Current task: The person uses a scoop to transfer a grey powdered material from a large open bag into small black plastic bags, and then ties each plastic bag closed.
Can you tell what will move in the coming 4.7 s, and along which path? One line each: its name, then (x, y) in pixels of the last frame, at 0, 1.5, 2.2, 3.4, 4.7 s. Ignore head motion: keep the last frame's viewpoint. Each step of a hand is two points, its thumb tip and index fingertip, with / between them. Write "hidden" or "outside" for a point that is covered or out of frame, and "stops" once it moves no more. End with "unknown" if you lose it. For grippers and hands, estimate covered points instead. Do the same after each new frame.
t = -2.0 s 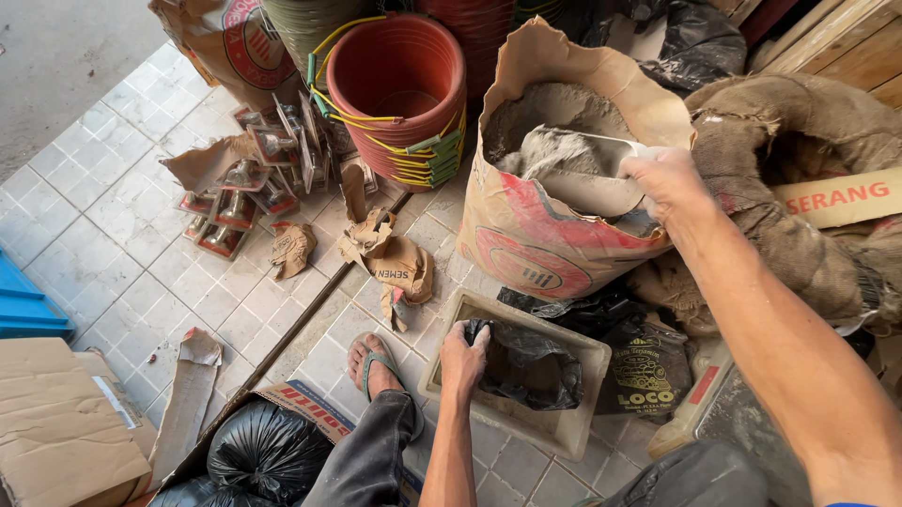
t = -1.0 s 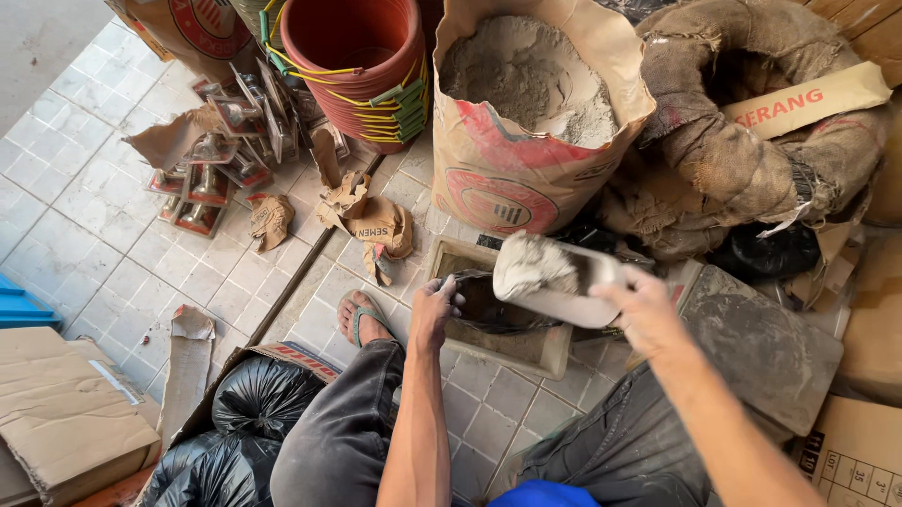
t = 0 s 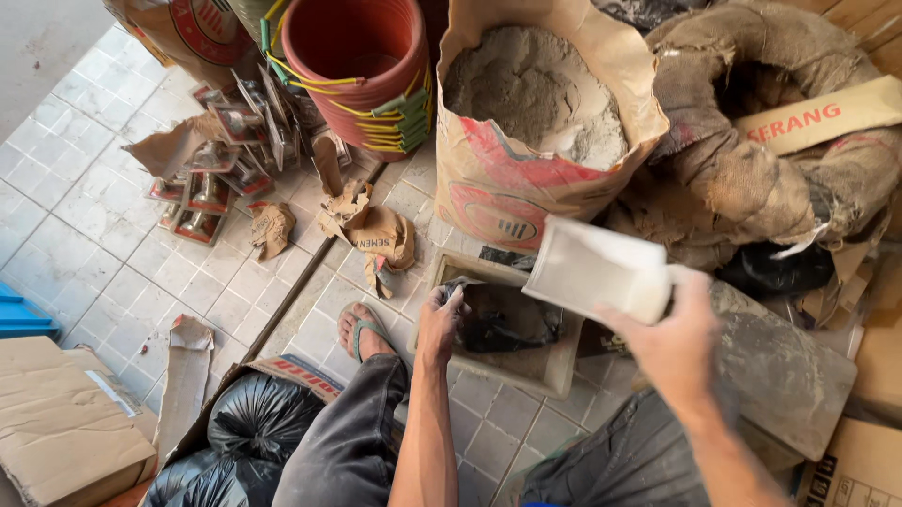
white plastic scoop: (599, 273) (534, 92) (560, 118) (660, 130) (525, 301)
small black plastic bag: (505, 317) (504, 306) (503, 306) (502, 311) (484, 316)
left hand: (462, 289)/(463, 296) (457, 270)/(457, 275) (455, 270)/(454, 276) (451, 278)/(452, 287) (465, 285)/(458, 283)
right hand: (593, 311)/(664, 274) (560, 97)/(539, 61) (579, 118)/(579, 105) (712, 146)/(722, 134) (510, 326)/(521, 310)

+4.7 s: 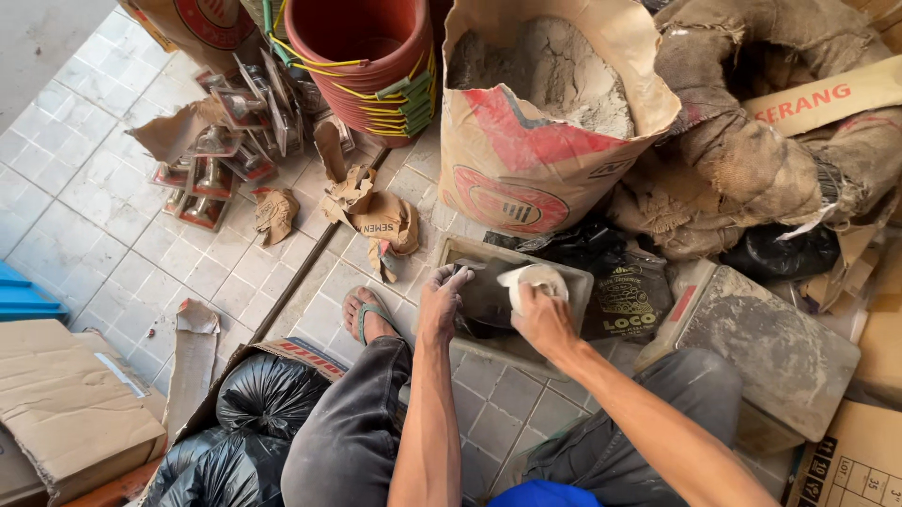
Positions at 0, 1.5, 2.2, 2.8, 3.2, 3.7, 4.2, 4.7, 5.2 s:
white plastic scoop: (527, 286) (485, 45) (553, 105) (568, 91) (608, 49) (617, 205) (505, 295) (531, 277) (641, 115)
small black plastic bag: (486, 300) (501, 286) (501, 287) (502, 284) (504, 291) (504, 297) (482, 297) (486, 292) (504, 291)
left hand: (467, 269)/(460, 267) (452, 254)/(451, 257) (464, 250)/(460, 253) (460, 249)/(456, 252) (461, 255)/(458, 254) (449, 252)/(454, 255) (432, 248)/(446, 251) (440, 249)/(452, 250) (435, 250)/(450, 245)
right hand: (512, 311)/(523, 294) (505, 42)/(475, 30) (572, 115)/(573, 94) (611, 94)/(611, 80) (658, 58)/(669, 47) (669, 217)/(665, 195) (523, 295)/(535, 282) (515, 306)/(527, 275) (651, 156)/(724, 110)

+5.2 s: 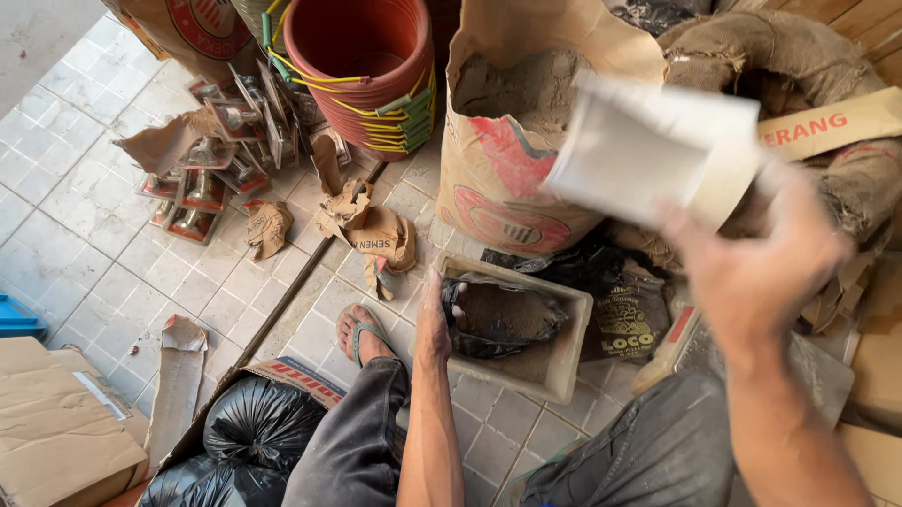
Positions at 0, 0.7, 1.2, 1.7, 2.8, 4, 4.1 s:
white plastic scoop: (653, 152) (600, 97) (607, 115) (577, 123) (617, 72) (528, 293) (545, 292)
small black plastic bag: (503, 315) (505, 312) (504, 311) (505, 309) (505, 315) (481, 317) (488, 313)
right hand: (663, 193)/(739, 151) (608, 117)/(622, 103) (613, 122)/(619, 94) (575, 142)/(588, 120) (666, 75)/(678, 56) (511, 325)/(522, 304) (528, 323)/(541, 303)

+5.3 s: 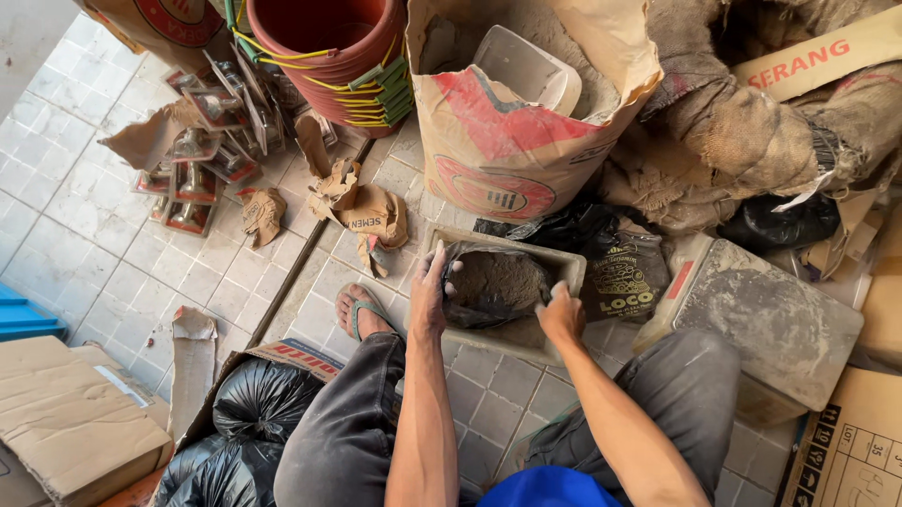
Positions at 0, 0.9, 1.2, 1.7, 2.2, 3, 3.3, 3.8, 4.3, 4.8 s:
small black plastic bag: (496, 287) (492, 289) (491, 286) (496, 297) (487, 301) (820, 333) (849, 338) (840, 344) (850, 346) (811, 327)
left hand: (444, 248)/(447, 250) (454, 252)/(447, 262) (461, 257)/(447, 266) (476, 275)/(472, 297) (464, 270)/(457, 291) (852, 256)/(806, 286) (885, 279)/(836, 300) (849, 298)/(815, 300) (883, 316)/(825, 303) (807, 301)/(753, 291)
right hand: (535, 306)/(550, 295) (543, 315)/(535, 309) (535, 301)/(533, 302) (532, 304)/(538, 314) (527, 304)/(535, 302) outside outside outside outside (876, 336)/outside

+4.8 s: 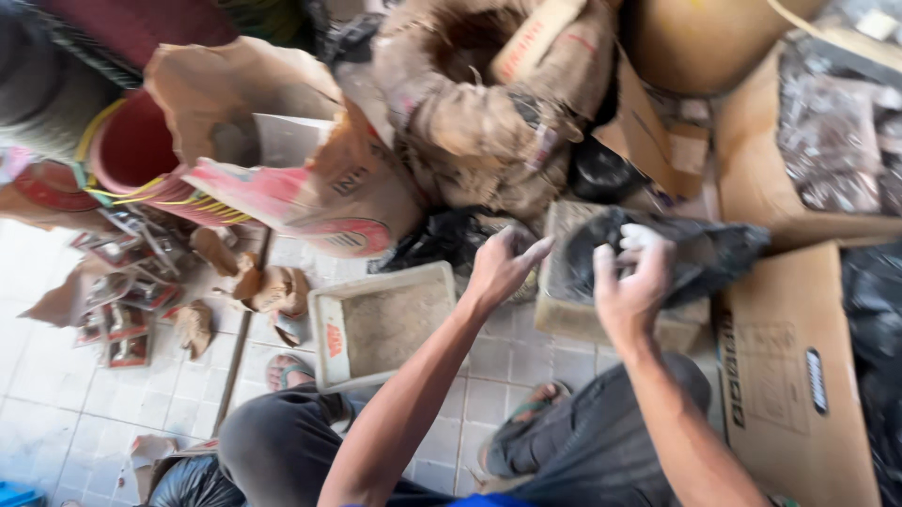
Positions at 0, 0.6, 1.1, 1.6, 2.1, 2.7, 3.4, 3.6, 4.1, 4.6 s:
white plastic scoop: (293, 141) (301, 142) (237, 92) (608, 90) (711, 253) (681, 254) (744, 266) (750, 262) (715, 200) (281, 92)
left hand: (554, 242)/(532, 247) (313, 272)/(295, 274) (286, 287)/(258, 294) (366, 292)/(342, 282) (441, 297)/(414, 293) (451, 302)/(422, 299) (445, 300)/(416, 297) (441, 300)/(413, 295) (428, 301)/(401, 294) (402, 286)/(370, 288)
right hand: (604, 251)/(626, 230) (323, 130)/(332, 123) (241, 93)/(246, 97) (668, 94)/(694, 102) (732, 255)/(769, 250) (709, 249)/(722, 258) (795, 275)/(805, 293) (805, 275)/(815, 291) (775, 205)/(784, 223) (264, 87)/(291, 71)

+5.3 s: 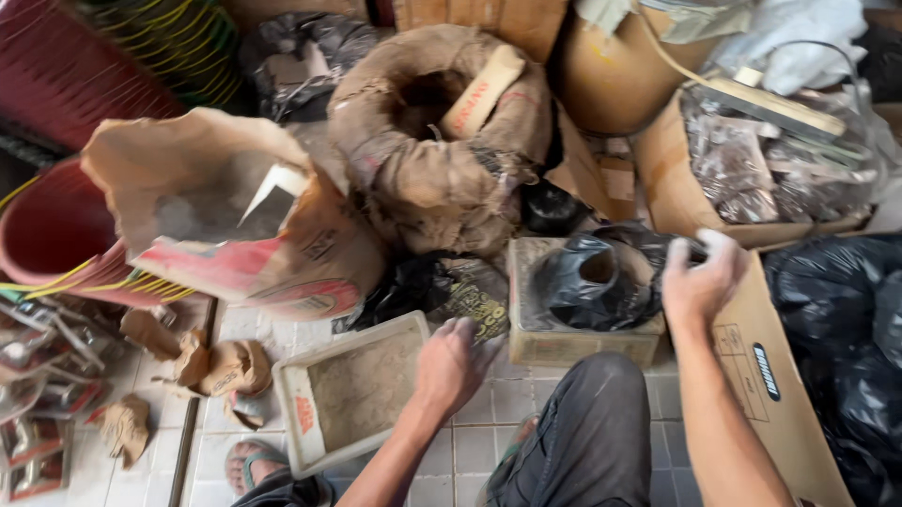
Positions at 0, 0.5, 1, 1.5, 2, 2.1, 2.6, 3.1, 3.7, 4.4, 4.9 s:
small black plastic bag: (599, 279) (632, 277) (619, 283) (616, 292) (613, 280) (605, 276) (602, 275) (613, 261) (601, 269) (592, 275) (585, 279)
left hand: (500, 348)/(478, 333) (636, 287)/(622, 286) (565, 234)/(558, 252) (675, 227)/(660, 252) (620, 270)/(601, 289) (593, 280)/(577, 280) (593, 271)/(585, 274) (591, 262)/(586, 260) (585, 250)/(579, 259) (553, 228)/(539, 236) (533, 231)/(525, 244)
right hand: (680, 239)/(701, 232) (693, 239)/(691, 243) (684, 268)/(687, 274) (607, 285)/(612, 281) (612, 249)/(608, 254) (605, 250)/(600, 255) (608, 254)/(598, 248) (578, 284)/(603, 260) (597, 275)/(600, 264) (616, 317)/(616, 329) (619, 334)/(625, 352)

